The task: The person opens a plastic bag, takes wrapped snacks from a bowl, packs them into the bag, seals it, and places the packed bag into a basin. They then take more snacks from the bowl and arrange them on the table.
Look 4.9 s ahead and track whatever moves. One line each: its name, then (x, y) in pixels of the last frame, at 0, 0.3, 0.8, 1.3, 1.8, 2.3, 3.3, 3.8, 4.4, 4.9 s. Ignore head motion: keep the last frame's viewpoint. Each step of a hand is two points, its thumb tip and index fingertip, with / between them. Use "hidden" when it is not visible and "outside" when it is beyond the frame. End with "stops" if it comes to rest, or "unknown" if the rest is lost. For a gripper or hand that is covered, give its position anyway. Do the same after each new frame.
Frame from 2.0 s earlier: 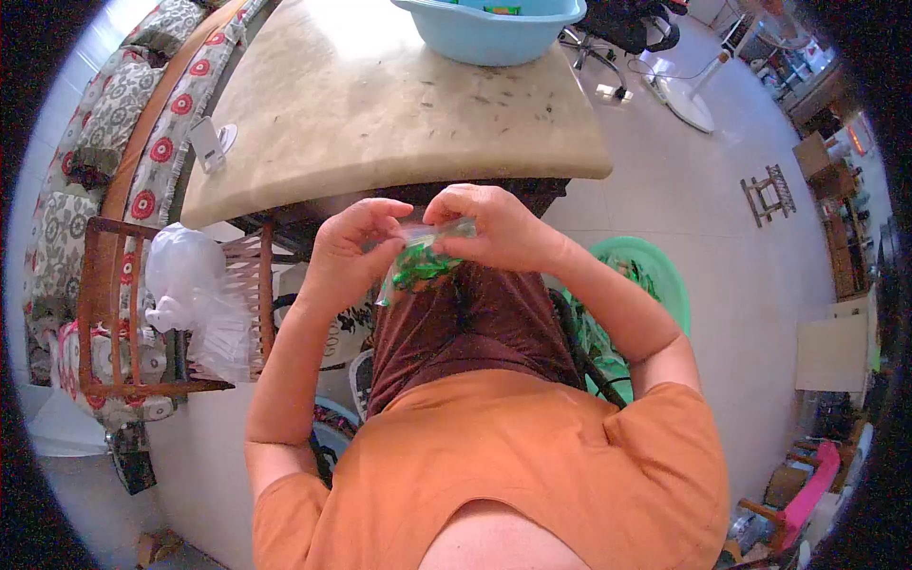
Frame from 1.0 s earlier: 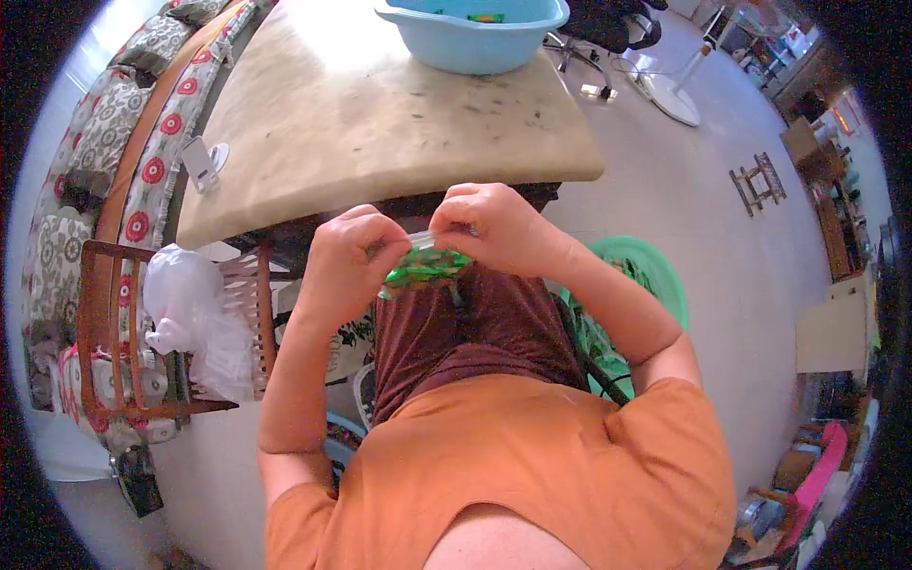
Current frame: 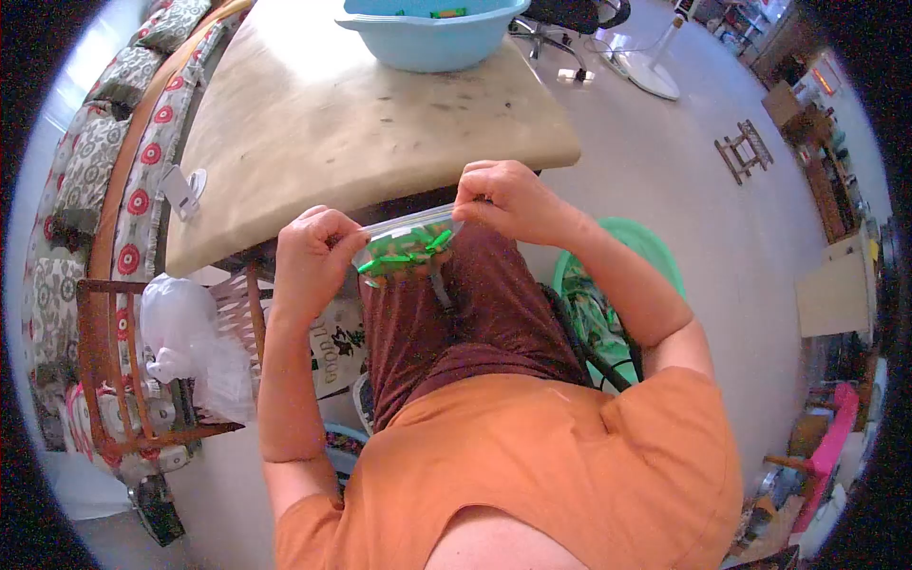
clear zip bag filled with green snacks: (406, 248) (472, 217) (638, 238) (648, 283) hidden hidden hidden hidden hidden hidden
light blue plastic basin: (432, 28) (432, 28) (432, 28) (432, 28) (432, 28) (432, 28) (435, 9) (436, 24) stops
left hand: (360, 237)/(351, 236) (421, 204)/(414, 199) (543, 258)/(559, 232) (550, 268)/(541, 261) (550, 266)/(541, 262) (538, 280)/(537, 250) (449, 159)/(440, 161) (271, 304)/(279, 311) (334, 368)/(335, 357) (356, 359)/(345, 359)
right hand: (459, 213)/(472, 207) (520, 189)/(529, 184) (655, 238)/(659, 240) (657, 296)/(659, 296) (642, 308)/(650, 304) (623, 159)/(621, 153) (461, 41)/(449, 27) (376, 194)/(348, 157) (385, 192)/(347, 156) (385, 190)/(347, 157)

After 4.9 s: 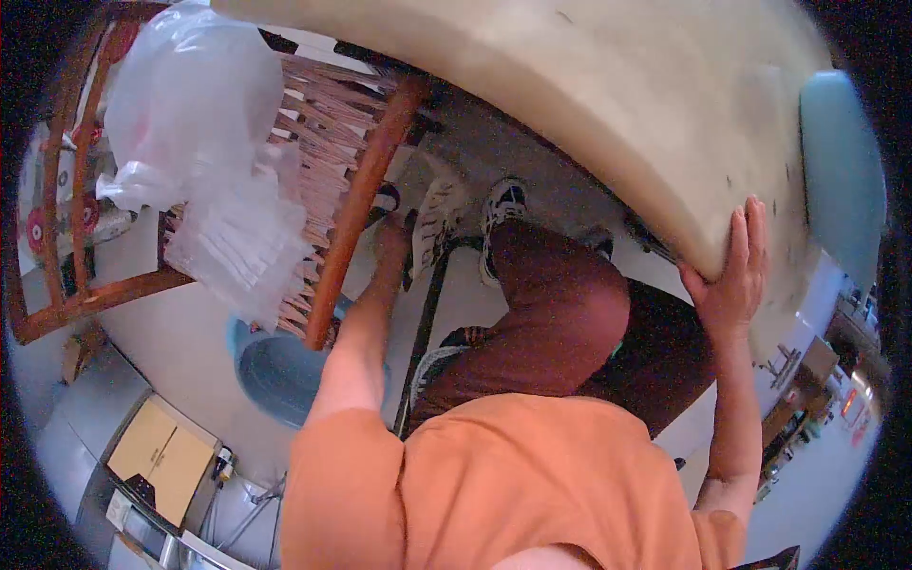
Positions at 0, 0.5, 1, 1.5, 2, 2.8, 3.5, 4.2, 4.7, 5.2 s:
empty clear zip bag: hidden (355, 288) (338, 464) (658, 510) (741, 479) (764, 439) (784, 368) (793, 342) (782, 280) (796, 282)
light blue plastic basin: (841, 171) (841, 171) (841, 171) (841, 171) (841, 171) (841, 171) (841, 171) (841, 171) (841, 171) (867, 192)
left hand: (406, 227)/(392, 215) (365, 289)/(363, 284) (307, 454)/(283, 432) (597, 498)/(597, 485) (768, 473)/(759, 400) (802, 407)/(792, 404) (767, 353)/(756, 356) (771, 326)/(767, 321) (771, 277)/(791, 246) (774, 238)/(796, 210)
right hand: (698, 256)/(739, 207) (683, 251)/(735, 203) (688, 360)/(734, 328) (711, 443)/(693, 442) (796, 433)/(790, 428) (783, 404)/(771, 399) (784, 363)/(776, 358) (799, 297)/(815, 291) (760, 301)/(779, 279) (857, 267)/(875, 261)

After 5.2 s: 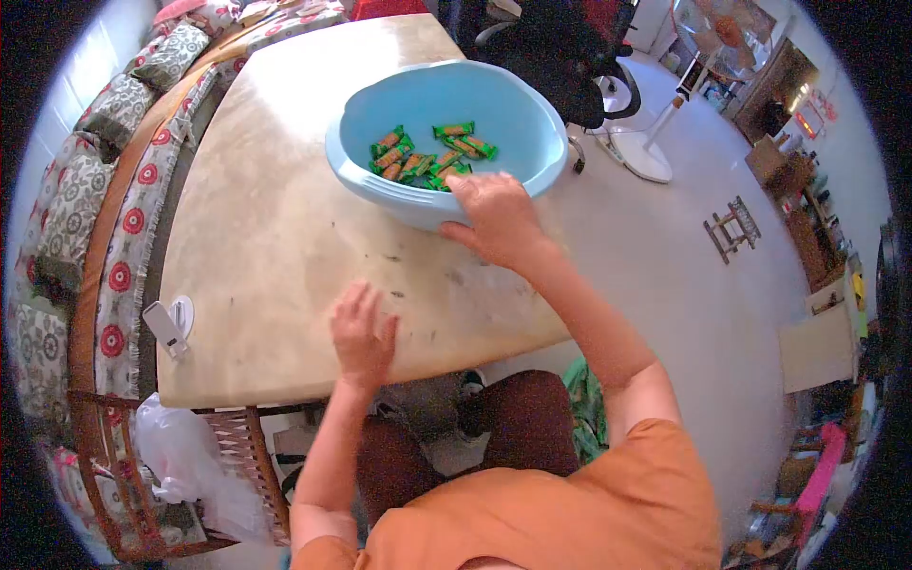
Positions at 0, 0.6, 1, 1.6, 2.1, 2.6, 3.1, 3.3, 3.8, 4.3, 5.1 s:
green and orange wrapped snack: hidden hidden hidden (286, 198) (292, 302) (291, 298) (269, 312) stops
green and orange wrapped snack: hidden hidden hidden (310, 174) (291, 269) (289, 283) (288, 295) stops
green and orange wrapped snack: hidden hidden hidden hidden hidden hidden hidden hidden (440, 182) (415, 113) (314, 266)
green and orange wrapped snack: hidden hidden hidden hidden hidden hidden hidden hidden hidden (442, 143) (313, 249)
left hand: (393, 317)/(378, 292) (488, 371)/(478, 362) (486, 366)/(473, 364) (487, 361)/(475, 366) (492, 356)/(492, 349) (497, 349)/(499, 332) (484, 355)/(476, 364) (487, 356)/(477, 365) (491, 363)/(483, 365) (494, 365)/(491, 365) (489, 355)/(494, 350)
right hand: (452, 220)/(456, 183) (434, 156)/(416, 152) (418, 177)/(405, 173) (292, 208)/(302, 197) (281, 299)/(287, 268) (289, 312)/(284, 275) (364, 137)/(361, 119) (468, 168)/(452, 156) (450, 199)/(428, 168) (407, 129)/(425, 130) (302, 269)/(295, 231)

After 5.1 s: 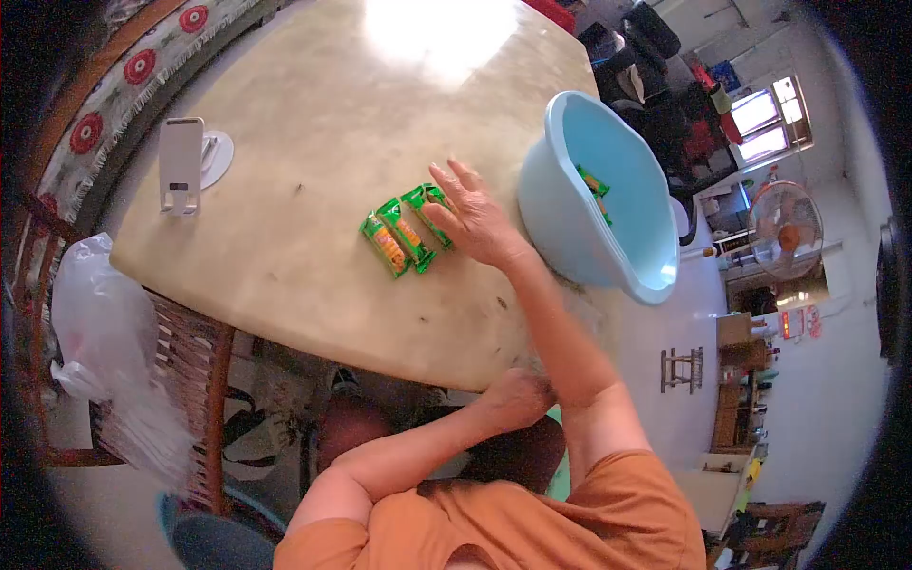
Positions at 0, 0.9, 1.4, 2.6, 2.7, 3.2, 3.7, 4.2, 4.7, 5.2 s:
green and orange wrapped snack: (429, 217) (412, 235) stops
green and orange wrapped snack: (442, 199) (435, 241) stops
green and orange wrapped snack: hidden hidden hidden (665, 199) (638, 215) (445, 236) (421, 239) stops
green and orange wrapped snack: hidden hidden hidden (676, 176) (654, 186) (457, 209) (450, 254) (435, 252) (427, 242) (427, 242)
left hand: (549, 398)/(549, 394) (545, 405)/(544, 399) (539, 402)/(535, 401) (542, 405)/(538, 401) (537, 404)/(533, 402) (547, 397)/(545, 388) (554, 395)/(561, 373) (576, 380)/(571, 361) (539, 403)/(538, 402) (532, 402)/(533, 403)
right hand: (425, 214)/(436, 166) (458, 231)/(489, 147) (578, 269)/(569, 233) (647, 169)/(630, 163) (619, 182)/(599, 173) (440, 198)/(437, 191) (449, 196)/(446, 184) (432, 203)/(431, 181) (660, 157)/(660, 132) (582, 277)/(568, 245)

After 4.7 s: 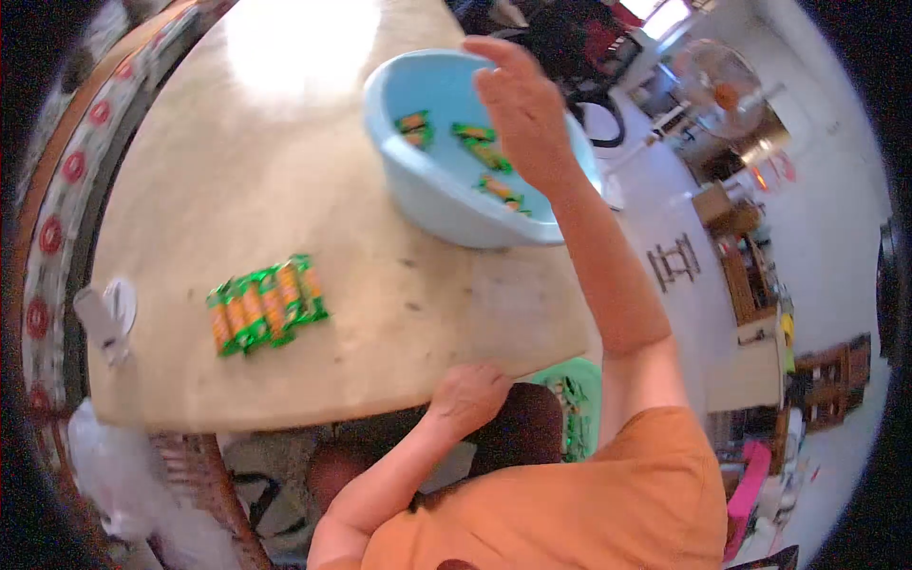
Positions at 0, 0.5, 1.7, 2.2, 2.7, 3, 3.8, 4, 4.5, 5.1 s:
green and orange wrapped snack: hidden hidden hidden hidden (480, 166) (515, 80) (346, 285) (345, 293) (308, 303) (264, 316)
green and orange wrapped snack: hidden hidden hidden hidden hidden (525, 98) (366, 277) (343, 276) (316, 292) (285, 312)
left hand: (500, 385)/(499, 384) (493, 386)/(494, 388) (499, 395)/(501, 385) (500, 390)/(501, 386) (503, 387)/(499, 388) (496, 390)/(494, 392) (499, 382)/(497, 378) (496, 387)/(493, 384) (502, 376)/(505, 350) (503, 392)/(498, 390)
right hand: (467, 80)/(466, 51) (491, 239)/(469, 210) (482, 209)/(475, 170) (471, 188)/(475, 167) (478, 179)/(479, 169) (509, 103)/(506, 78) (367, 316)/(341, 250) (356, 331)/(310, 276) (270, 350)/(239, 295) (487, 241)/(502, 185)

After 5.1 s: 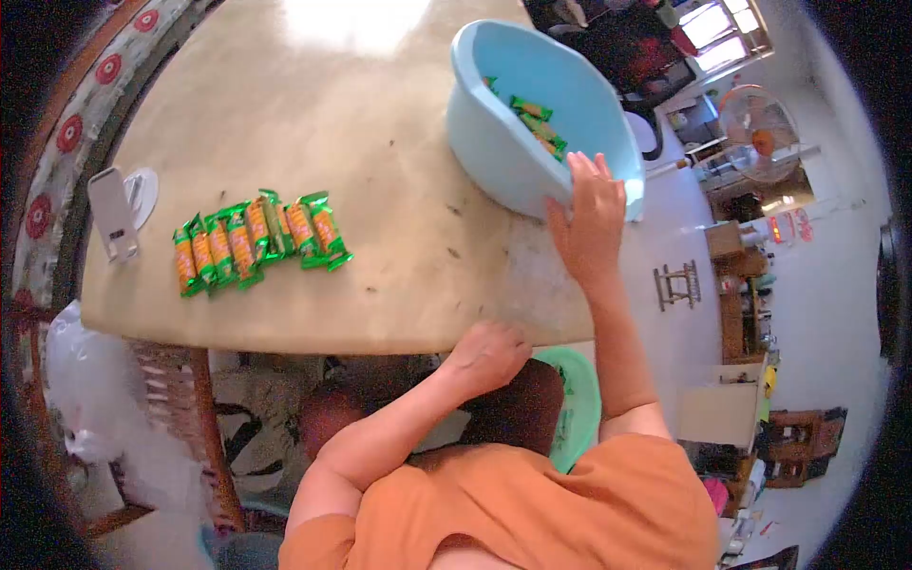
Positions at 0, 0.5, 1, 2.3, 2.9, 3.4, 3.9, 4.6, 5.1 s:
empty clear zip bag: (539, 274) (539, 274) (536, 279) (466, 263) (454, 254) (440, 246) (436, 246) (424, 241) (423, 245)
light blue plastic basin: (543, 123) (515, 110) (530, 108) (581, 135) (598, 156) stops
green and orange wrapped snack: (328, 231) (328, 231) (328, 231) (328, 231) (328, 231) (328, 231) (332, 222) (347, 255) (360, 266)
left hand: (522, 356)/(516, 355) (514, 351)/(505, 353) (523, 331)/(531, 312) (439, 325)/(436, 301) (433, 314)/(424, 291) (406, 303)/(406, 287) (342, 245)/(328, 237) (328, 270)/(316, 252) (357, 286)/(351, 272)
right hand: (543, 206)/(572, 157) (503, 118)/(517, 101) (544, 323)/(550, 305) (606, 179)/(599, 170) (457, 300)/(458, 293) (433, 287)/(435, 283) stops

